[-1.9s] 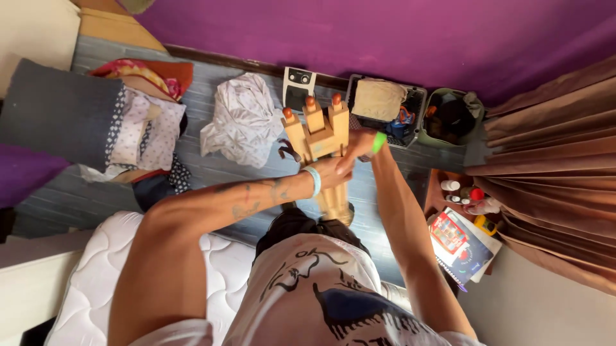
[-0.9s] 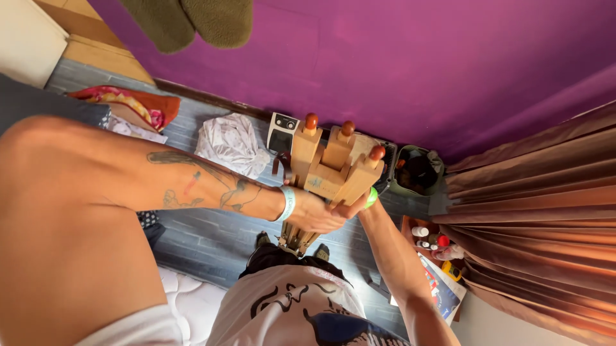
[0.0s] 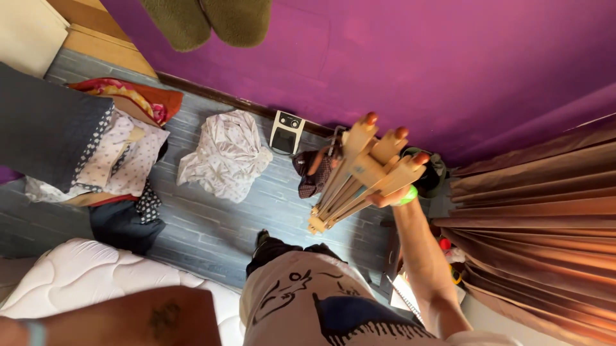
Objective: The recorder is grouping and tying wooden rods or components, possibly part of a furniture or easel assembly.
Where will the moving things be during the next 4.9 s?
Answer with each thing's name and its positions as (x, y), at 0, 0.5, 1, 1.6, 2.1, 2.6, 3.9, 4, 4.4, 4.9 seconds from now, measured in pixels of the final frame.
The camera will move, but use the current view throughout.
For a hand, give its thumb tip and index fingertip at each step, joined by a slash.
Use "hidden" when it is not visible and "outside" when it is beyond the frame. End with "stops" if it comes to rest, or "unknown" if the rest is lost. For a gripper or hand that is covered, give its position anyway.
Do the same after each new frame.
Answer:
folded wooden easel: (361, 178) (356, 188) (418, 211) (480, 331) outside outside outside outside outside outside
left hand: (261, 215)/(271, 200) (340, 174)/(334, 144) (404, 190)/(409, 166) (471, 305)/(487, 299) outside outside outside outside outside outside
right hand: (356, 203)/(403, 160) (358, 213)/(368, 165) (396, 226)/(426, 197) (447, 295)/(473, 326) outside outside outside outside outside outside

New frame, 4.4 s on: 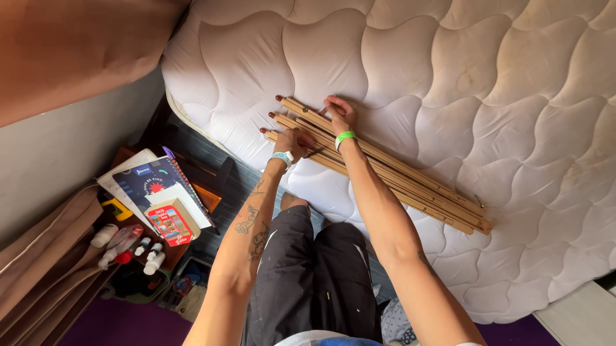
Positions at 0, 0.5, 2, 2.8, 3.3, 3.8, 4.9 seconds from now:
folded wooden easel: (377, 169) (375, 166) (379, 164) (375, 163) (371, 161) (372, 162) (373, 157)
left hand: (305, 154)/(311, 144) (313, 156)/(315, 151) (317, 128)/(317, 125) (316, 136)/(312, 121) (313, 133)/(306, 127) (314, 137)/(306, 125) (311, 120)/(305, 112)
right hand: (323, 107)/(327, 98) (331, 115)/(330, 107) (327, 130)/(318, 118) (326, 131)/(315, 125) (321, 135)/(315, 125) (320, 136)/(313, 124) (320, 123)/(316, 115)

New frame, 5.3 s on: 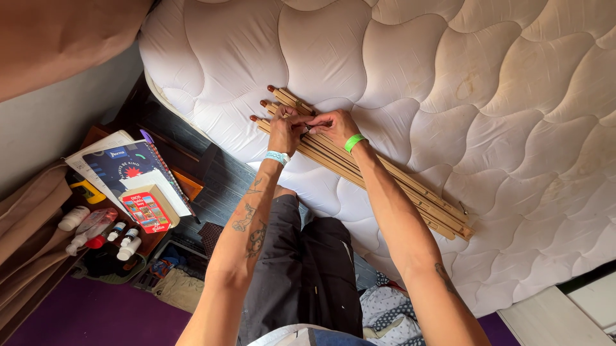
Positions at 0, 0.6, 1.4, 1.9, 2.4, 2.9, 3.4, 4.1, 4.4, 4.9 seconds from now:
folded wooden easel: (364, 165) (362, 164) (355, 173) (352, 182) stops
left hand: (302, 130)/(308, 115) (307, 129)/(307, 121) (289, 163)/(287, 160) (287, 178)/(287, 174) (291, 172)/(290, 169) (287, 168)/(286, 165) (281, 151)/(283, 141) (284, 157)/(285, 151) stops
right hand: (310, 133)/(308, 122) (308, 130)/(309, 122) (295, 144)/(293, 140) (293, 156)/(290, 150) (295, 155)/(290, 150) (296, 154)/(291, 148) (294, 158)/(291, 152) (286, 163)/(286, 157) (287, 159)/(288, 158) (291, 157)/(292, 158)

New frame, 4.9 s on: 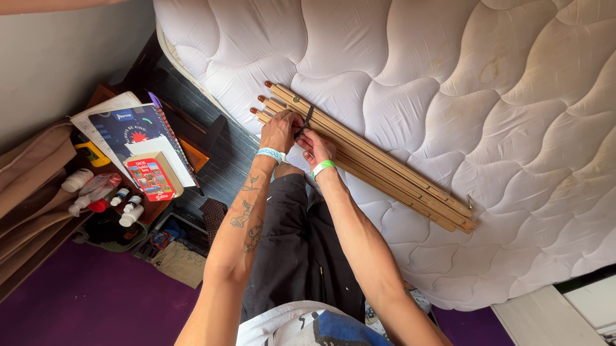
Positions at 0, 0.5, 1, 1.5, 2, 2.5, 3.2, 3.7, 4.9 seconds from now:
folded wooden easel: (366, 160) (363, 160) (364, 160) (364, 165) (353, 153) (356, 213) outside outside outside
left hand: (296, 128)/(297, 124) (297, 131)/(297, 126) (301, 133)/(296, 125) (356, 174)/(366, 141) (361, 175)/(392, 153) (384, 268)/(425, 256) outside outside outside
right hand: (305, 130)/(305, 132) (307, 121)/(308, 118) (322, 104)/(322, 105) (375, 168)/(374, 170) (395, 223)/(390, 214) (408, 276)/(401, 256) outside outside outside

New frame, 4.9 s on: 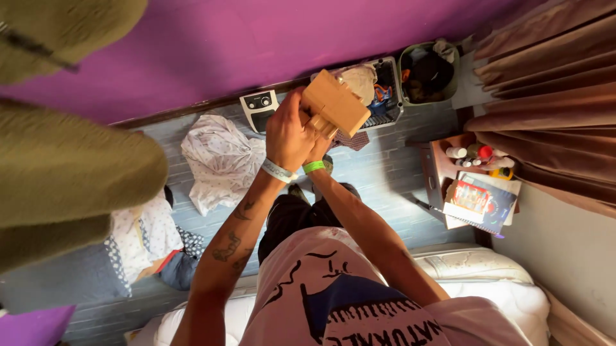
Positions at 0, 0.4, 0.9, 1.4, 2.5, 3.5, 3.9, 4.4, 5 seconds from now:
folded wooden easel: (329, 115) (301, 98) (319, 114) (310, 100) (308, 94) stops
left hand: (316, 120)/(302, 90) (298, 86)/(290, 64) (304, 98)/(314, 80) (298, 88)/(303, 63) (285, 114)/(278, 103) (181, 217)/(184, 205) outside outside outside
right hand: (301, 124)/(314, 110) (340, 116)/(351, 90) (321, 94)/(330, 94) (311, 73)/(321, 74) (322, 90)/(329, 87) (327, 188)/(325, 183) (358, 222)/(354, 219) (309, 240)/(305, 239) (238, 330)/(236, 329)

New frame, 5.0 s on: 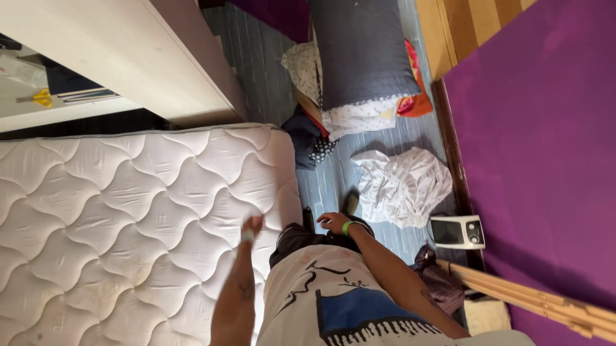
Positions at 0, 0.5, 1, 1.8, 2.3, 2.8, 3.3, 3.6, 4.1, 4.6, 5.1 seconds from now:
left hand: (263, 211)/(260, 213) (273, 201)/(274, 205) (353, 119)/(352, 120) (330, 112)/(329, 114) (338, 137)/(337, 137) (343, 132)/(342, 132) (339, 134)/(338, 134) (344, 129)/(343, 129) (342, 133)/(342, 133) (332, 133)/(332, 133) (334, 138)/(333, 138)
right hand: (322, 225)/(318, 220) (369, 176)/(367, 173) (393, 158)/(390, 157) (365, 190)/(366, 189) (369, 193)/(368, 191) (367, 203)/(367, 200) (367, 206)/(367, 203) (370, 204)/(369, 200) (367, 201)/(366, 199) (371, 198)/(370, 196) (374, 197)/(373, 195)

